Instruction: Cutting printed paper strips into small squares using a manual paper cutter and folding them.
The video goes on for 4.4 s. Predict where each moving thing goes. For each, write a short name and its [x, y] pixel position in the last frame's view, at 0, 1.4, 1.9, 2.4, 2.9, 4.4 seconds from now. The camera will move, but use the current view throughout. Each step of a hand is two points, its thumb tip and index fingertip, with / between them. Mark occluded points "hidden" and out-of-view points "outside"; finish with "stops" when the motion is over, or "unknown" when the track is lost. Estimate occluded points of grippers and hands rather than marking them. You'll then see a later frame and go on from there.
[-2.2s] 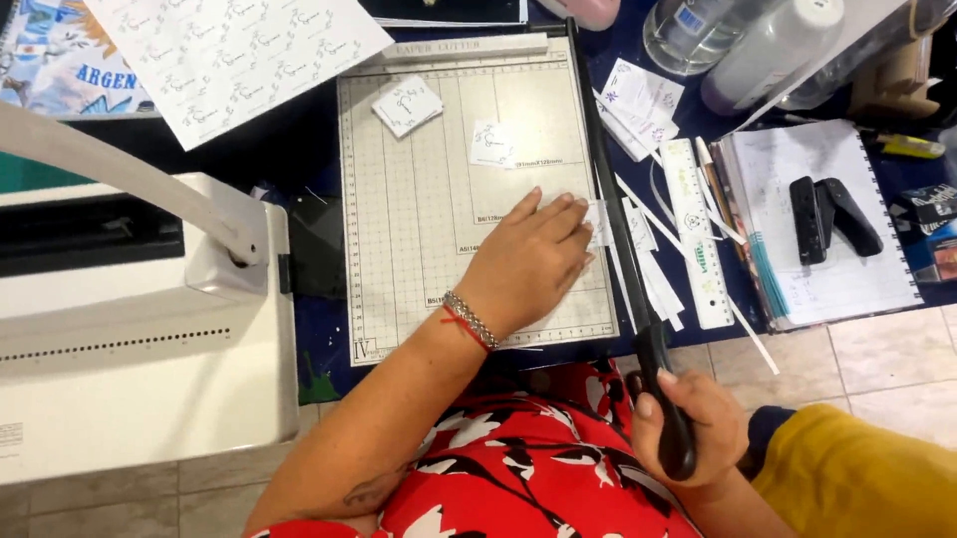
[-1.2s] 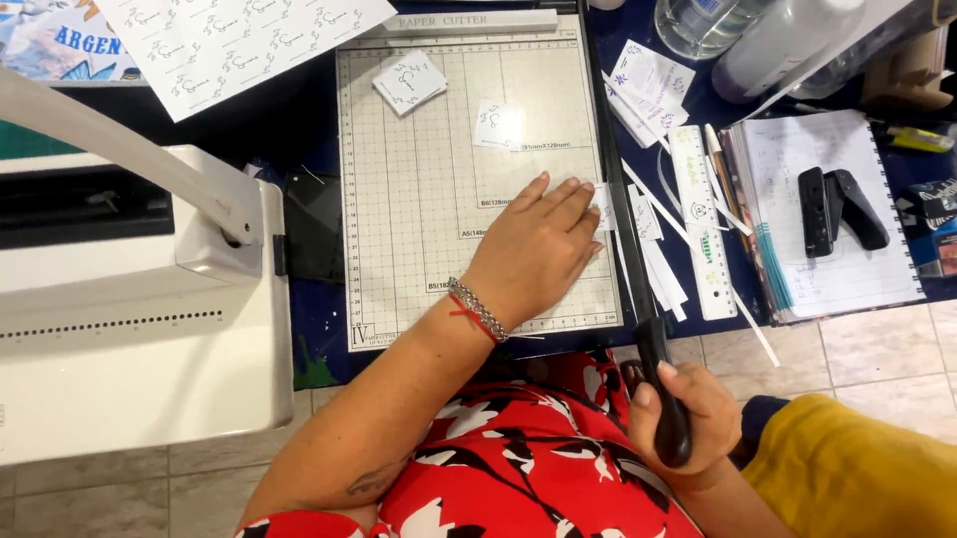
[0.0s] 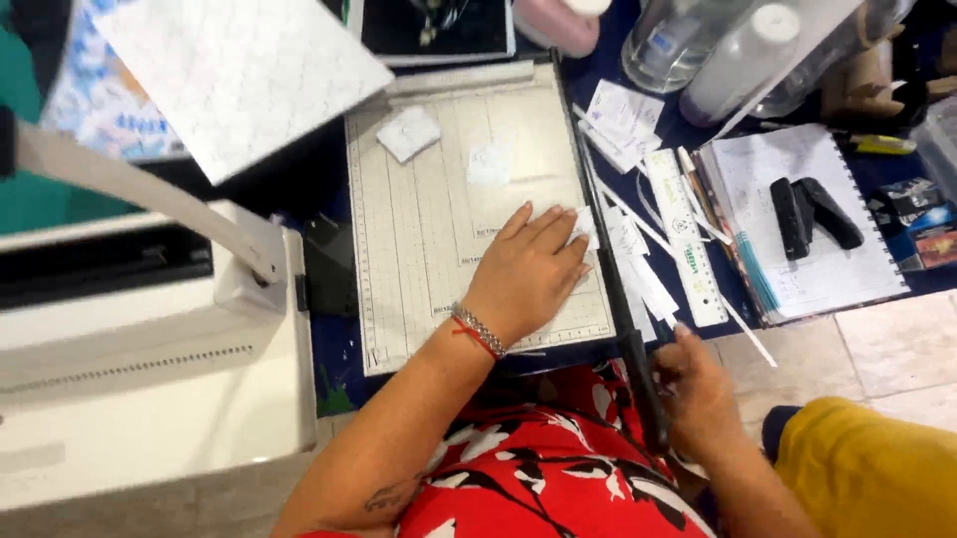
paper cutter blade arm with black handle: [616, 299] [642, 248] stops
small printed paper square: [585, 227] [564, 140] [535, 117] [538, 115] [540, 114] [539, 106]
bunch of printed paper pieces: [624, 117] [633, 165] [621, 88] [607, 101] [600, 104] [652, 63]
left hand: [585, 266]/[585, 239] [580, 148]/[577, 119] [516, 131]/[523, 94] [521, 121]/[527, 89] [547, 120]/[537, 94] [553, 110]/[535, 90]
right hand: [672, 333]/[634, 351] [641, 176]/[634, 155] [623, 87]/[630, 72] [613, 96]/[619, 85] [599, 100]/[607, 90] [648, 78]/[658, 61]

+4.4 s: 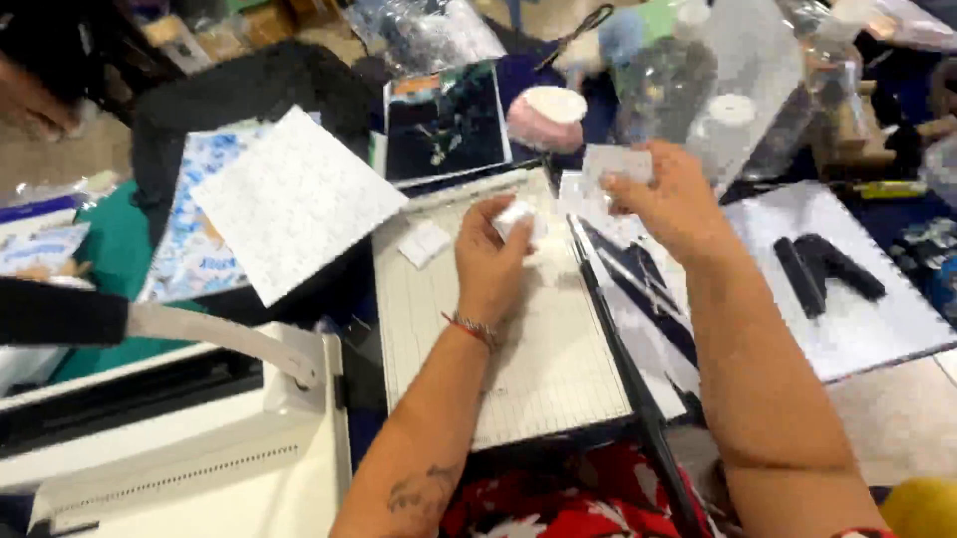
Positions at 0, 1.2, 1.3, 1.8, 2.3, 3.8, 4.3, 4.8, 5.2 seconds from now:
small printed paper square: [516, 221] [518, 226] [521, 224] [513, 209] [523, 208] [550, 232] [542, 227] [536, 221] [533, 223]
bunch of printed paper pieces: [616, 169] [585, 99] [597, 102] [570, 195] [575, 209] [609, 187] [585, 203] [581, 201] [563, 218]
left hand: [527, 223]/[511, 208] [523, 229]/[526, 212] [516, 226]/[518, 202] [509, 213]/[495, 195] [507, 213]/[509, 187] [544, 234]/[532, 202] [540, 231]/[524, 210] [530, 226]/[519, 206] [521, 223]/[521, 204]
right hand: [603, 188]/[611, 174] [581, 110]/[589, 95] [589, 119]/[601, 101] [571, 202]/[576, 186] [568, 213]/[566, 193] [600, 184]/[603, 174] [583, 205]/[589, 178] [592, 198]/[595, 180] [571, 207]/[573, 182]

